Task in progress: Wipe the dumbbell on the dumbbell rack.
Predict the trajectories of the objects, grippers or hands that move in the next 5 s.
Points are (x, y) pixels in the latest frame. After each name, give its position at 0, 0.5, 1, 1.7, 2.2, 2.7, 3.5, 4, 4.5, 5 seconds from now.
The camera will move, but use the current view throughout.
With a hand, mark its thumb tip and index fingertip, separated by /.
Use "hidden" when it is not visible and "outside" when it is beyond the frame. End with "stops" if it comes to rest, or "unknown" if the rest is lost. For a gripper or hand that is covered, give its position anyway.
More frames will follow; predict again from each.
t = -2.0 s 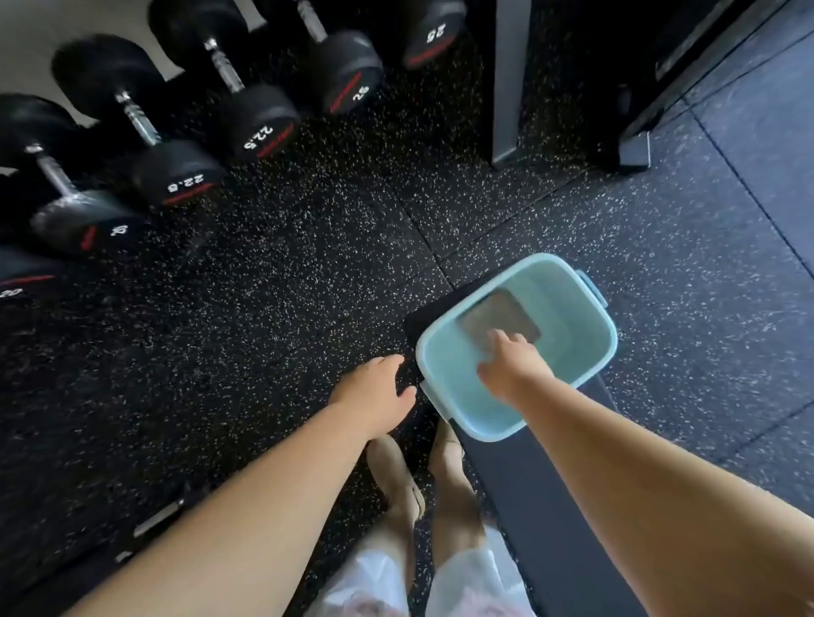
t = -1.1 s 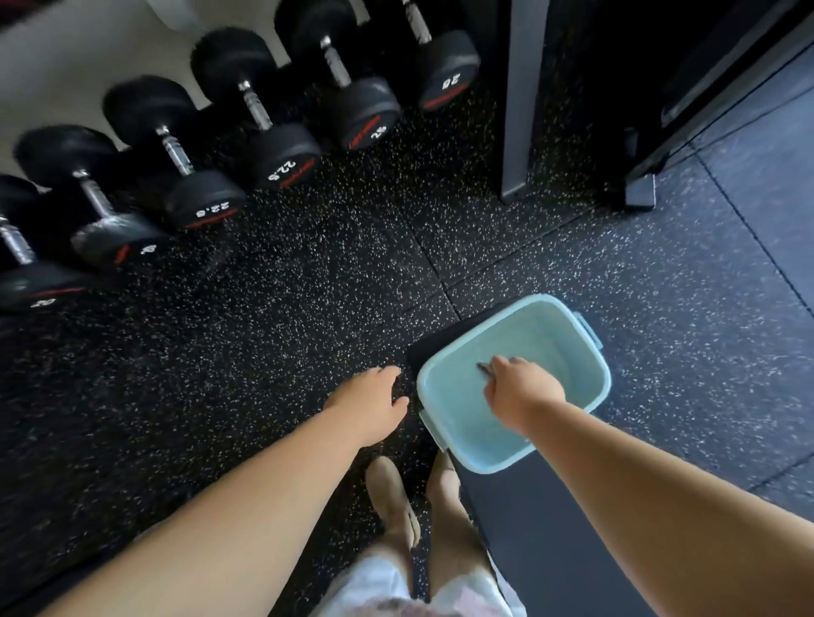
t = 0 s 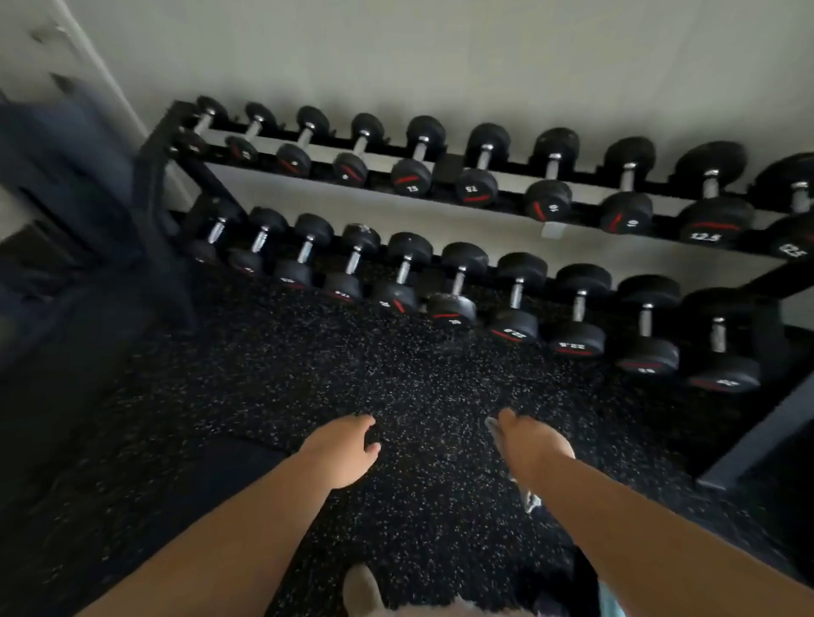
gray cleaning rag: (509, 458) (344, 411) (303, 331) (244, 228) (177, 187) (160, 148) (146, 94) (195, 80) (192, 95) (209, 103)
left hand: (379, 438)/(372, 413) (206, 415)/(202, 394) (190, 354)/(184, 345) (169, 264)/(159, 265) (118, 207)/(115, 208) (118, 163)/(117, 163) (148, 119)/(151, 117) (181, 126)/(178, 113) (183, 133)/(181, 118) (182, 134)/(182, 118)
right hand: (516, 463)/(509, 428) (342, 397)/(349, 391) (312, 329)/(308, 323) (241, 227)/(250, 227) (180, 189)/(187, 189) (158, 147)/(173, 154) (150, 95)/(156, 101) (194, 77)/(195, 82) (193, 99)/(197, 95) (210, 104)/(211, 100)

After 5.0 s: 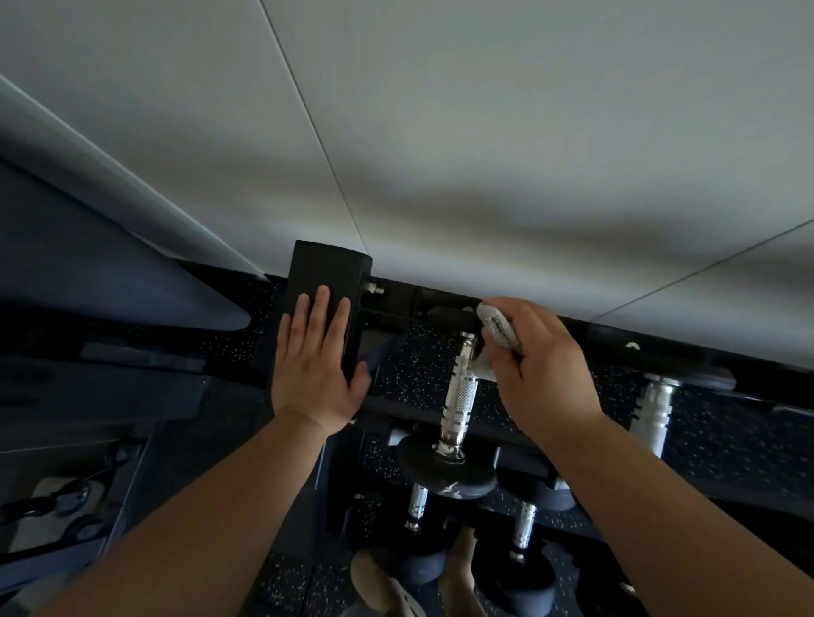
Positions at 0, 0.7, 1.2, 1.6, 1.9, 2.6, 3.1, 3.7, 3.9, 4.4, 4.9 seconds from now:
gray cleaning rag: (495, 335) (492, 336) (493, 304) (473, 315) (484, 311) (454, 310) (484, 318) (474, 317) (416, 301) (425, 316) (465, 311)
left hand: (359, 361)/(338, 299) (418, 357)/(416, 350) (494, 369)/(480, 390) (490, 377)/(476, 398) (473, 377)/(472, 391) (485, 374)/(476, 388) (486, 372)/(475, 386) (473, 375)/(466, 379) (455, 364)/(463, 374) (473, 377)/(460, 381) (480, 377)/(472, 379)
right hand: (493, 332)/(486, 305) (494, 341)/(483, 299) (503, 301)/(477, 287) (485, 333)/(466, 295) (463, 338)/(453, 296) (436, 315)/(438, 311) (476, 323)/(472, 306) (468, 318)/(461, 298) (419, 294)/(427, 308) (445, 322)/(423, 324) (483, 329)/(463, 302)

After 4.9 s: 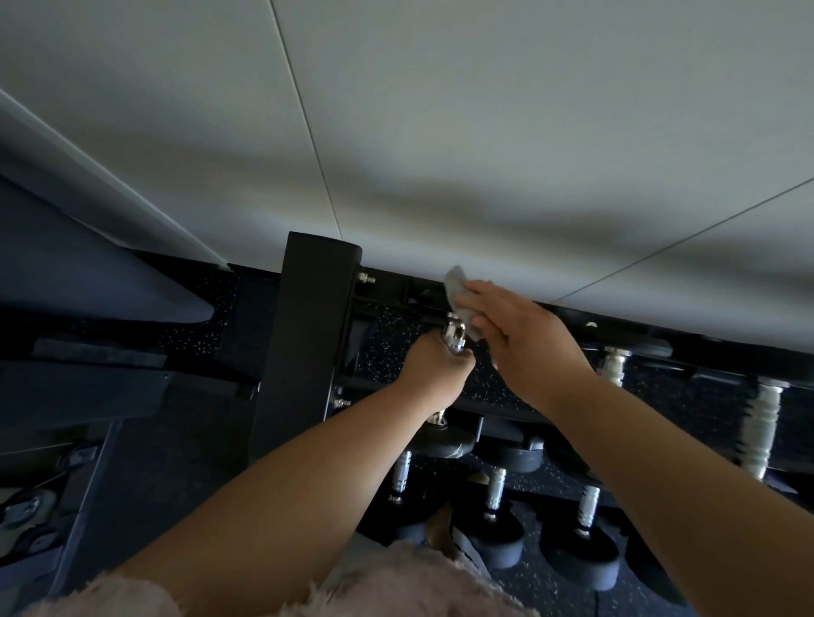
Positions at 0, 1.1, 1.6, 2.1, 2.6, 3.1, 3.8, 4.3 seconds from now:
gray cleaning rag: (460, 298) (494, 310) (468, 457) (451, 446) (453, 445) (466, 464) (485, 457) (470, 279)
right hand: (477, 313)/(458, 289) (510, 288)/(503, 324) (494, 432)/(459, 433) (441, 454)/(474, 423) (489, 418)/(460, 421) (482, 457)/(457, 455) (494, 439)/(481, 452) (490, 266)/(473, 271)

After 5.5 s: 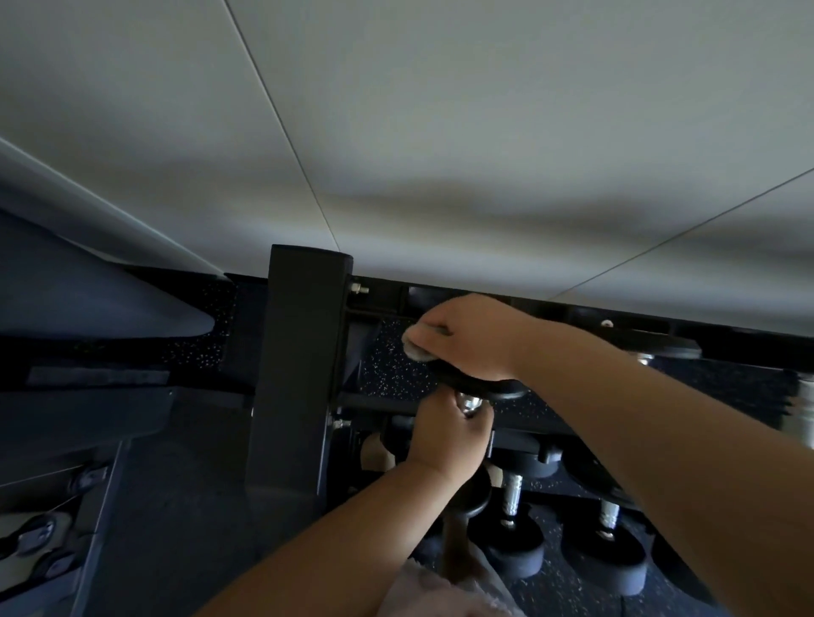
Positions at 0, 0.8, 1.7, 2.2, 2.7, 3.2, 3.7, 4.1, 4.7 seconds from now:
gray cleaning rag: (418, 346) (531, 344) (474, 405) (487, 463) (715, 452) (717, 509) (642, 470) (663, 491) (646, 432)
small black 2.5 dumbbell: (467, 420) (462, 412) (445, 373) (450, 379) stops
small black 2.5 dumbbell: (640, 375) (640, 375) (640, 375) (640, 375) (640, 375) (621, 406) (610, 394) (622, 400) (621, 406)
left hand: (480, 404)/(471, 420) (479, 396)/(469, 421) (485, 338)/(476, 364) (487, 343)/(465, 365) (490, 365)/(439, 351) (661, 392)/(637, 401) (627, 396)/(620, 389) (640, 398)/(631, 387) (594, 392)/(619, 410)
right hand: (414, 326)/(435, 355) (532, 309)/(515, 358) (479, 404)/(471, 413) (502, 443)/(490, 470) (718, 458)/(695, 462) (741, 498)/(728, 520) (593, 514)/(569, 479) (687, 481)/(668, 482) (643, 436)/(646, 441)

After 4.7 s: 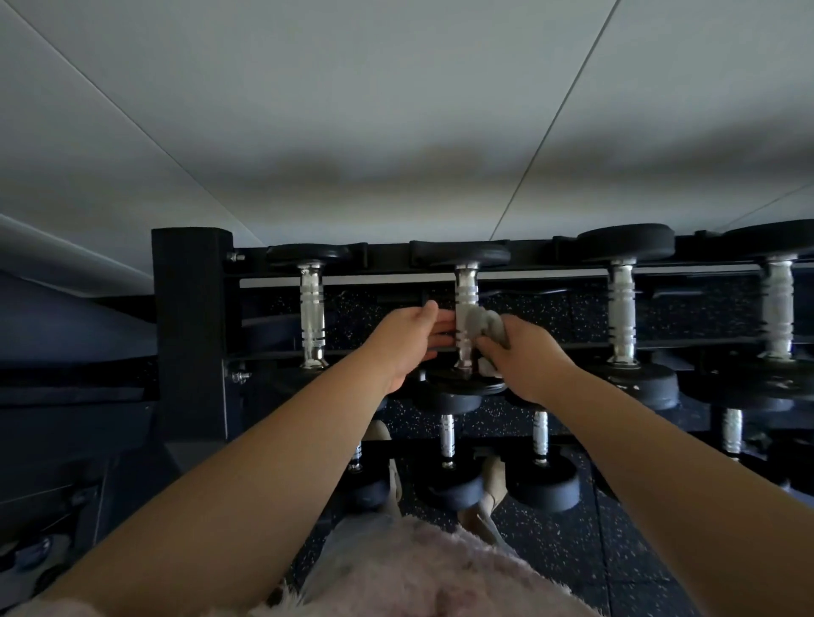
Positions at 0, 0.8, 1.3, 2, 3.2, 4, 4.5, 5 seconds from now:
gray cleaning rag: (485, 335) (453, 300) (458, 289) (448, 235) (451, 235) (463, 226) (477, 225) (487, 237)
left hand: (430, 306)/(457, 319) (423, 329)/(447, 353) (463, 405)/(451, 367) (479, 312)/(456, 308) (482, 291)/(475, 306) (479, 296)/(473, 308) (477, 297)/(475, 307) (486, 291)/(475, 301)
right hand: (480, 338)/(488, 343) (437, 327)/(462, 277) (461, 316)/(461, 271) (458, 235)/(442, 208) (431, 234)/(441, 251) (448, 212)/(452, 235) (468, 217)/(472, 244) (477, 237)/(472, 246)

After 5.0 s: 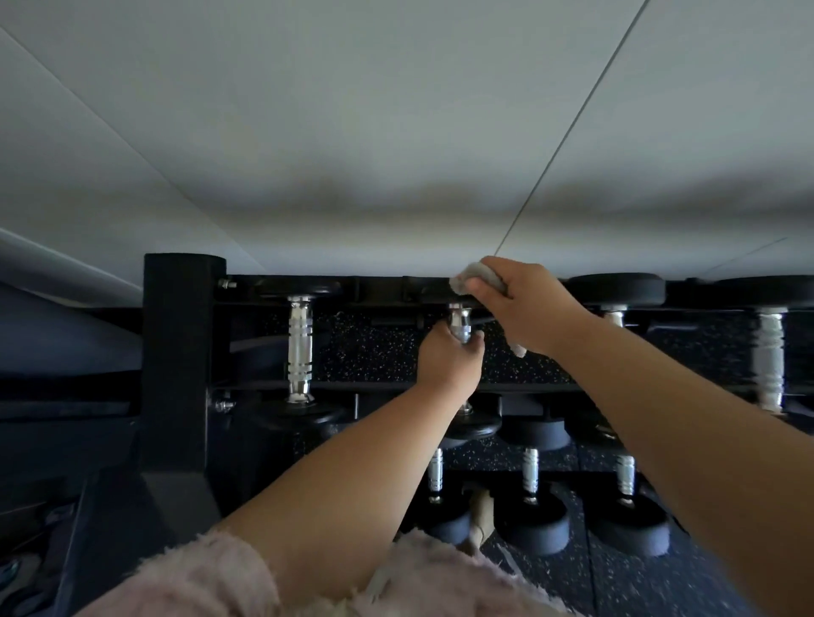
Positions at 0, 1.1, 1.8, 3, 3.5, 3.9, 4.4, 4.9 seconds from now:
gray cleaning rag: (478, 281) (469, 406) (479, 428) (648, 435) (651, 416) (661, 426) (651, 397) (690, 374)
left hand: (478, 330)/(466, 339) (471, 336)/(466, 341) (471, 335)/(467, 342) (636, 360)/(615, 344) (629, 357)/(606, 335) (624, 357)/(601, 337) (619, 353)/(604, 348) (608, 323)/(596, 330)
right hand: (468, 281)/(463, 289) (446, 436)/(440, 385) (482, 441)/(468, 425) (640, 489)/(603, 440) (658, 434)/(649, 388) (681, 407)/(667, 416) (656, 384)/(645, 394) (709, 353)/(688, 363)

